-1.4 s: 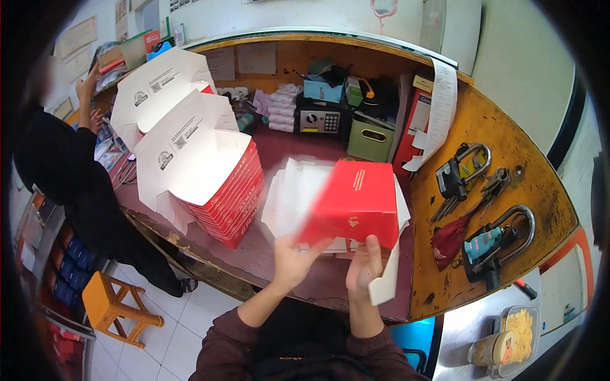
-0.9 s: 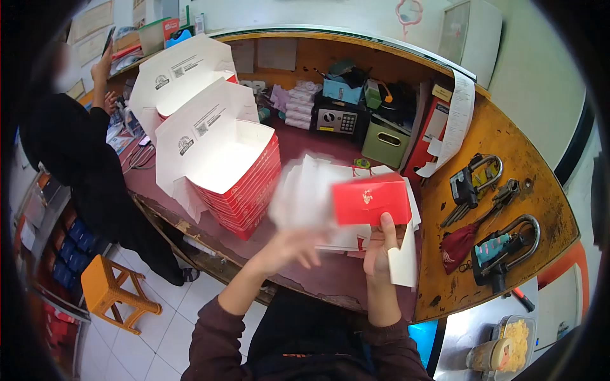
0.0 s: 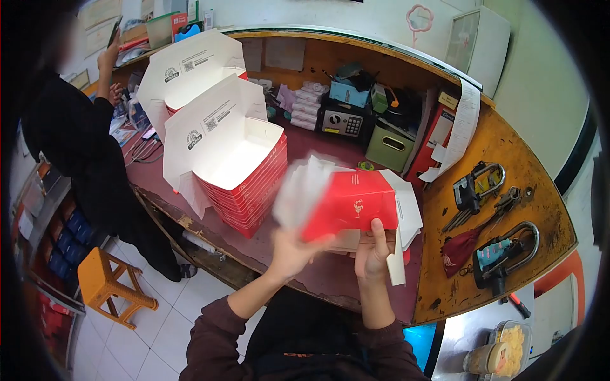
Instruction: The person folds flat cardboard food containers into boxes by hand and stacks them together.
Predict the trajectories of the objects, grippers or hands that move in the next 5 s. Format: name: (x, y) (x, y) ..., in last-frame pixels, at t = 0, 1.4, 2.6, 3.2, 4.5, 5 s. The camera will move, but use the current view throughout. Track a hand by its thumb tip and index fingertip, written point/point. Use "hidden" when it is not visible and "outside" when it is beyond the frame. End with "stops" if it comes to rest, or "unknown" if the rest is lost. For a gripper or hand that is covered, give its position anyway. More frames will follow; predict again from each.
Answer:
red and white cardboard food box: (355, 210) (350, 211) (361, 198) (359, 198) (344, 186) (372, 204)
left hand: (332, 235)/(327, 234) (335, 246)/(330, 252) (336, 231)/(330, 216) (332, 240)/(340, 225) (333, 235)/(335, 211) (335, 234)/(320, 182)
right hand: (375, 221)/(384, 206) (365, 237)/(378, 218) (362, 225)/(380, 208) (371, 220)/(380, 206) (357, 219)/(364, 201) (341, 219)/(347, 195)

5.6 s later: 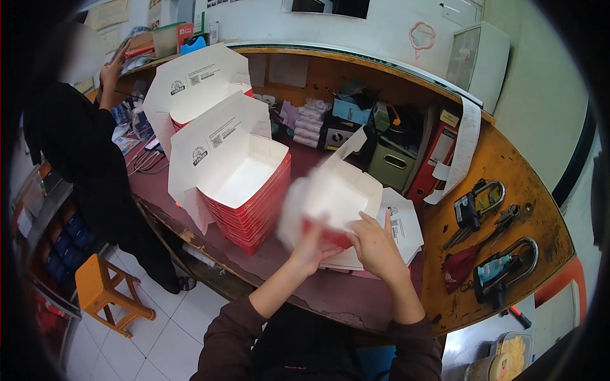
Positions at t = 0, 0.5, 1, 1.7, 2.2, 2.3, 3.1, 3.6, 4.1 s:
red and white cardboard food box: (338, 195) (318, 185) (214, 160) (221, 157) (222, 159) (219, 158) (232, 150) (239, 158) (236, 164)
left hand: (325, 214)/(335, 220) (301, 211)/(306, 210) (220, 219)/(220, 212) (221, 214)/(223, 210) (220, 211)/(222, 207) (219, 209)/(221, 205) (211, 207)/(211, 194) (257, 205)/(227, 176) (246, 201)/(224, 198)
right hand: (348, 236)/(348, 220) (326, 239)/(330, 228) (223, 210)/(238, 195) (233, 199)/(240, 196) (233, 201)/(239, 196) (230, 200)/(237, 195) (222, 192)/(228, 185) (257, 131)/(273, 134) (275, 117)/(277, 124)

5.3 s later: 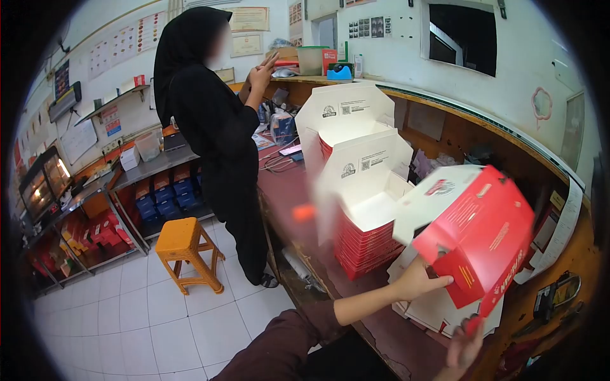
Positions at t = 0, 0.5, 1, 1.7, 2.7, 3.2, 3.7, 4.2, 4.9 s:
red and white cardboard food box: (472, 233) (483, 279) (500, 298) (460, 285) (469, 276) (468, 273) (461, 265) (457, 274) (467, 273)
left hand: (452, 276)/(457, 258) (439, 274)/(465, 271) (453, 278)/(463, 281) (419, 270)/(443, 278) (450, 303)/(456, 290) (446, 295)/(452, 277) (437, 285)/(442, 271) (441, 289)/(446, 280) (428, 275)/(440, 269)
right hand: (481, 323)/(477, 314) (491, 332)/(498, 319) (438, 316)/(468, 307) (489, 328)/(491, 312) (475, 311)/(480, 314) (471, 308)/(484, 299) (478, 308)/(486, 302) (467, 306)/(476, 295) (468, 304)/(478, 294)

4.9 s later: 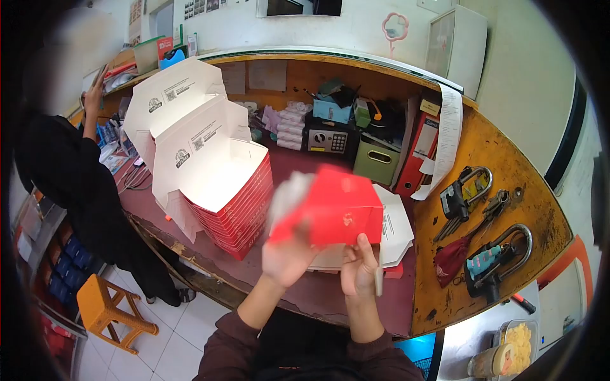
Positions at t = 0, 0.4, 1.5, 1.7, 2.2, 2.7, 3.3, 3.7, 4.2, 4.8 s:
red and white cardboard food box: (338, 211) (330, 220) (194, 161) (198, 163) (206, 153) (214, 163) (213, 162) (219, 162) stops
red and white cardboard food box: (395, 227) (395, 227) (395, 227) (395, 227) (395, 227) (395, 227) (395, 227) (334, 221) (351, 198) (359, 203)
left hand: (300, 228)/(312, 216) (320, 243)/(319, 253) (195, 218)/(202, 210) (194, 215)/(203, 208) (189, 204)/(188, 194) (220, 207)/(191, 177) (229, 208)/(205, 193) (326, 253)/(325, 226) (324, 208)/(327, 209) (362, 248)/(361, 224)
right hand: (361, 239)/(368, 224) (341, 245)/(354, 228) (207, 197)/(217, 189) (215, 208)/(223, 196) (196, 191)/(198, 185) (229, 131)/(245, 131) (249, 108)/(256, 119) (360, 161)/(337, 170) (333, 264)/(321, 270) (391, 256)/(400, 251)

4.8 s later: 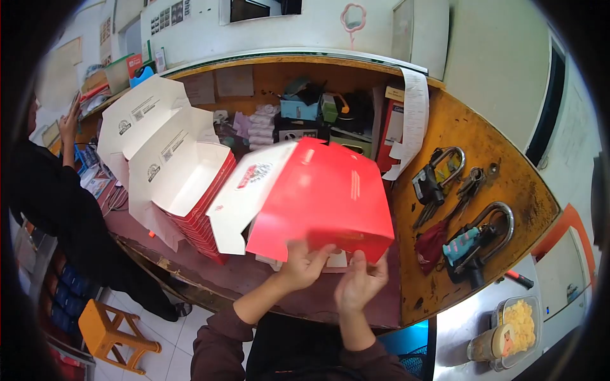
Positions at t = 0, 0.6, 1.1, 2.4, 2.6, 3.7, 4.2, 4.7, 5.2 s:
red and white cardboard food box: (315, 200) (353, 218) (306, 240) (319, 222) (320, 225) (150, 170) (155, 175) (163, 164) (180, 174)
left hand: (329, 245)/(325, 220) (300, 234)/(303, 216) (229, 206)/(262, 200) (273, 229)/(287, 224) (290, 242)/(294, 243) (167, 229)/(169, 217) (167, 223)/(168, 218) (159, 220)/(157, 208) (182, 219)/(160, 199)
right hand: (359, 250)/(368, 244) (323, 265)/(342, 246) (384, 245)/(371, 233) (339, 243)/(350, 226) (334, 247)/(351, 225) (164, 207)/(172, 197) (179, 211)/(186, 201) (158, 201)/(161, 196) (196, 138)/(216, 136)

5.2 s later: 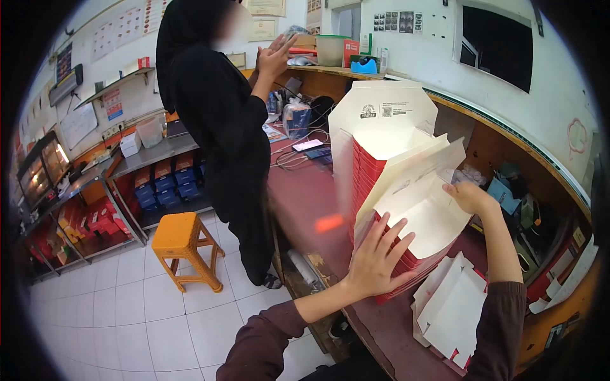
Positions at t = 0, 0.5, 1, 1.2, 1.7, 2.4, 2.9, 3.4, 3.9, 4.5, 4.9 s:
red and white cardboard food box: (419, 210) (425, 214) (440, 218) stops
red and white cardboard food box: (453, 310) (453, 310) (477, 317) (493, 308) (530, 292) (504, 342) (513, 328) (502, 320) (501, 334) (499, 327) (491, 326)
left hand: (412, 265)/(409, 234) (420, 268)/(411, 244) (462, 343)/(463, 335) (485, 306)/(483, 307) (493, 329)/(502, 310) (499, 319)/(509, 321) (477, 312)/(485, 317) (468, 346)/(481, 340) (484, 357)/(493, 341) (468, 322)/(483, 325) (472, 335)/(467, 343)
right hand: (446, 183)/(459, 191) (504, 195)/(489, 196) (488, 358)/(477, 353) (455, 365)/(446, 360) (512, 375)/(513, 366) (503, 373)/(518, 365) (455, 366)/(473, 355) (509, 369)/(513, 354) (515, 368)/(519, 355) (501, 353)/(511, 344) (479, 354)/(498, 343)

